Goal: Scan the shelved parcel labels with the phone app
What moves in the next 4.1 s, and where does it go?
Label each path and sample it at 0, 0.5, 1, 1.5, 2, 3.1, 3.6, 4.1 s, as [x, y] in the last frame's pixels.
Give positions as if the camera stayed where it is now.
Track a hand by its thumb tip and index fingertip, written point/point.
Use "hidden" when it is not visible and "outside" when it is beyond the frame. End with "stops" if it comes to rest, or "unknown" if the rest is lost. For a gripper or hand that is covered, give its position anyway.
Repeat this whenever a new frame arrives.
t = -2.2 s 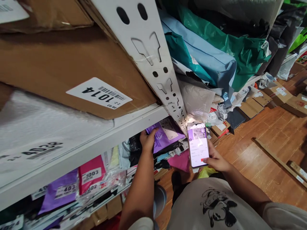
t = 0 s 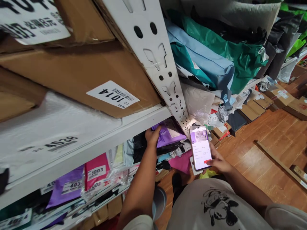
smartphone: [201, 148] [210, 149] [201, 159] [200, 162] [200, 164] [200, 167] [195, 178] [183, 188]
purple mailer bag: [169, 134] [173, 128] stops
left hand: [161, 125]/[157, 124] [184, 144]/[185, 142] [197, 160]/[194, 148] [195, 167]/[192, 151] [194, 177]/[192, 152] [196, 178]/[197, 158] unknown
right hand: [205, 163]/[201, 138] [212, 160]/[210, 141] [198, 161]/[201, 149] [206, 170]/[201, 152] [207, 175]/[199, 152] [206, 166]/[196, 157] [197, 169]/[191, 169] [189, 177]/[180, 183]

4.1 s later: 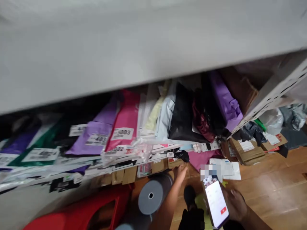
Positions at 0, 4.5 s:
smartphone: [216, 201] [186, 144]
right hand: [229, 190]/[211, 191] [190, 141]/[184, 140]

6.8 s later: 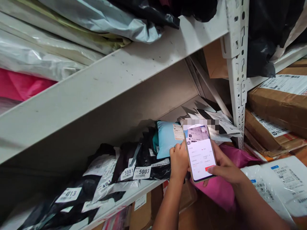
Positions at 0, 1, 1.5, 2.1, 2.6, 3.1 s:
smartphone: [200, 152] [215, 140] [224, 136] [220, 144] [213, 147] [214, 146]
right hand: [203, 174]/[199, 139] [216, 158]/[215, 128] [223, 153]/[229, 124] [222, 162]/[221, 129] [219, 157]/[211, 131] [217, 157]/[211, 131]

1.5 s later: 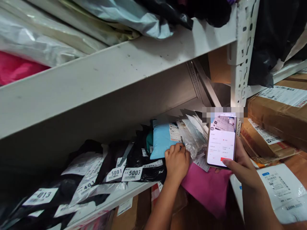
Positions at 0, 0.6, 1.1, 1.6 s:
smartphone: [222, 141] [217, 149] [210, 151] [211, 150]
left hand: [184, 151]/[186, 151] [186, 144]/[183, 148] [185, 145]/[183, 150] [184, 147]/[182, 151]
right hand: [220, 158]/[227, 129] [220, 167]/[219, 133] [216, 162]/[208, 135] [214, 161]/[208, 135]

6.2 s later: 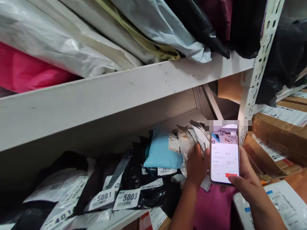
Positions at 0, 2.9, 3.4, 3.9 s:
smartphone: [225, 154] [216, 166] [224, 166] [281, 148]
right hand: [226, 174]/[231, 140] [222, 193]/[218, 148] [236, 201]/[227, 146] [306, 185]/[276, 131]

